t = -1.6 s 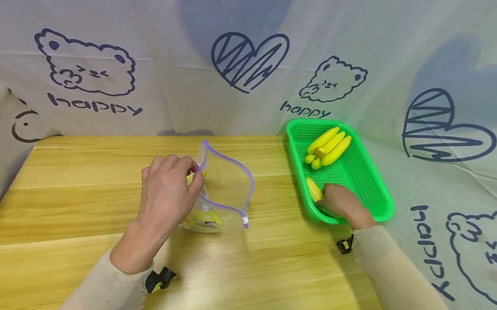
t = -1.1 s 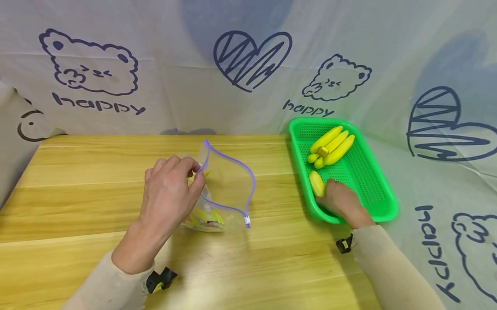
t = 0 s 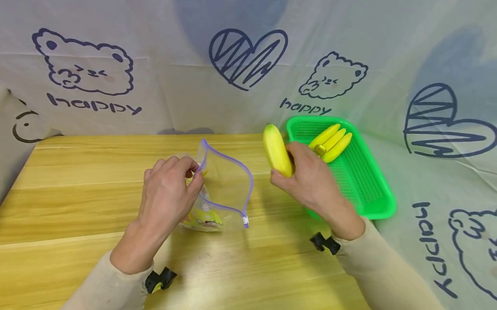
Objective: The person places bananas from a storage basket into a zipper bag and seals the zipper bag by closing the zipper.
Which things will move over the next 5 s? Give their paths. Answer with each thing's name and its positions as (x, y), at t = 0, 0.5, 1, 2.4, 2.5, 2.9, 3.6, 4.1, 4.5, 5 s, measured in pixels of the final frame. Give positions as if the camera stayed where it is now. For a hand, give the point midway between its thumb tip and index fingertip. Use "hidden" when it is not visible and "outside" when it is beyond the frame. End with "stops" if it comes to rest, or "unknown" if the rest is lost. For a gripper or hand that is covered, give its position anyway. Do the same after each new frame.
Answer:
clear zipper bag with purple seal: (217, 189) (211, 205) (213, 206) (210, 200) (209, 198) (212, 193) (209, 190) (216, 195) (219, 197) (221, 194)
single yellow banana: (277, 152) (219, 168) (210, 185) (205, 185) (205, 186) (204, 188) (200, 189) (216, 206) (217, 208) (216, 201)
left hand: (199, 172) (198, 171) (199, 170) (192, 171) (191, 171) (188, 171) (183, 169) (209, 171) (205, 178) (202, 178)
right hand: (276, 164) (218, 177) (213, 196) (210, 188) (216, 186) (250, 176) (247, 186) (238, 189) (241, 190) (250, 186)

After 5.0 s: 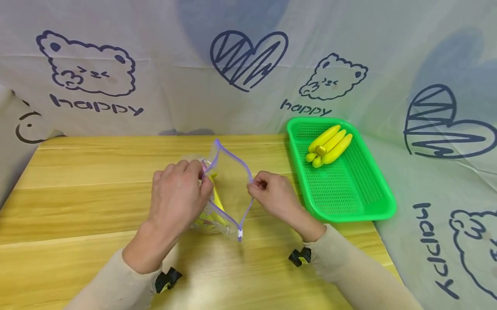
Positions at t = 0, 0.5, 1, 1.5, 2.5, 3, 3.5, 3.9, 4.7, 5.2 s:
clear zipper bag with purple seal: (222, 194) (222, 194) (222, 195) (223, 196) (224, 197) (223, 199) (223, 198) (222, 199) (218, 200) (212, 202)
bunch of yellow bananas: (329, 146) (329, 146) (329, 146) (329, 144) (333, 165) (334, 166) (331, 172) (329, 167) (281, 164) (248, 210)
right hand: (250, 187) (278, 169) (314, 152) (314, 152) (310, 161) (319, 165) (326, 173) (326, 169) (285, 170) (256, 212)

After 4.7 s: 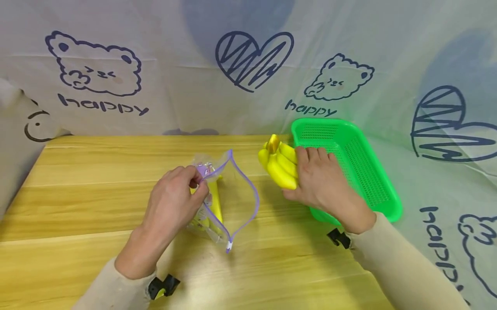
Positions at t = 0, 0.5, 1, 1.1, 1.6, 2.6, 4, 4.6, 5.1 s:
clear zipper bag with purple seal: (222, 201) (216, 203) (216, 208) (216, 206) (220, 206) (216, 192) (214, 187) (217, 188) (221, 188)
bunch of yellow bananas: (286, 166) (252, 212) (237, 216) (236, 216) (245, 221) (234, 208) (220, 190) (221, 198) (223, 190)
left hand: (202, 184) (202, 184) (205, 183) (206, 182) (212, 187) (215, 188) (206, 172) (197, 169) (189, 176)
right hand: (289, 171) (260, 214) (246, 223) (246, 224) (246, 227) (222, 191) (218, 183) (249, 201) (244, 168)

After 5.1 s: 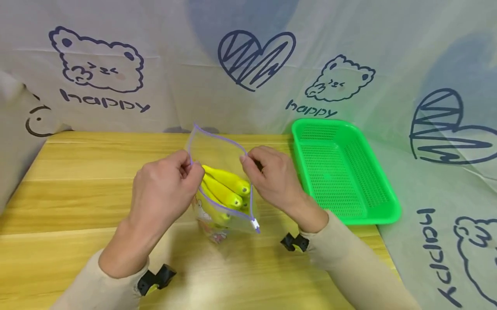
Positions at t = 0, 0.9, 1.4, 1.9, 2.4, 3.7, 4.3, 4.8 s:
clear zipper bag with purple seal: (221, 186) (214, 184) (213, 200) (208, 184) (218, 171) (223, 168) (217, 175) (212, 179)
bunch of yellow bananas: (224, 188) (215, 182) (216, 198) (209, 179) (221, 168) (226, 171) (221, 175) (212, 180)
left hand: (191, 173) (181, 164) (193, 162) (197, 151) (194, 159) (166, 158) (155, 157) (157, 157)
right hand: (245, 166) (231, 177) (223, 183) (237, 163) (248, 155) (273, 139) (273, 141) (193, 142)

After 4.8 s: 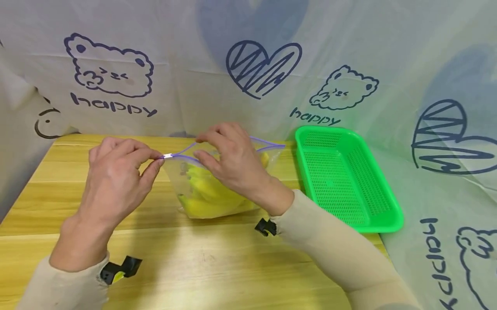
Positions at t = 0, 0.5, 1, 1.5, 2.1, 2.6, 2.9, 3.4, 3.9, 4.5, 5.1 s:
clear zipper bag with purple seal: (217, 184) (217, 187) (217, 187) (217, 187) (218, 189) (218, 189) (216, 189) (207, 187) (201, 184) (203, 181) (205, 179)
bunch of yellow bananas: (217, 185) (222, 186) (222, 187) (223, 187) (223, 189) (220, 188) (216, 186) (212, 181) (209, 179) (209, 177) (212, 176)
left hand: (164, 161) (166, 160) (167, 161) (170, 162) (168, 164) (166, 165) (162, 166) (148, 164) (140, 161) (140, 157) (143, 155)
right hand: (200, 148) (170, 158) (173, 160) (177, 159) (185, 160) (200, 160) (210, 159) (232, 154) (251, 153) (261, 150) (262, 148)

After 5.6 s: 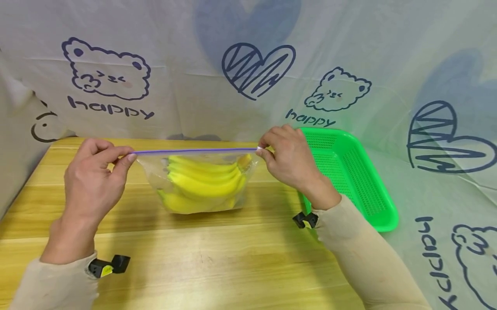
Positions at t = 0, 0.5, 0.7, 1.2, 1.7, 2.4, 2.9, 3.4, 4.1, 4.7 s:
clear zipper bag with purple seal: (200, 181) (202, 179) (203, 180) (201, 178) (204, 185) (211, 189) (214, 206) (212, 205) (205, 210) hidden
bunch of yellow bananas: (206, 177) (208, 176) (209, 176) (201, 176) (198, 181) (206, 174) (215, 189) (210, 191) (204, 196) hidden
left hand: (137, 153) (139, 152) (142, 152) (157, 156) (200, 177) (205, 179) (190, 180) (162, 172) (163, 166) unknown
right hand: (257, 151) (258, 153) (256, 153) (242, 158) (216, 176) (215, 146) (218, 158) (243, 161) (236, 164) unknown

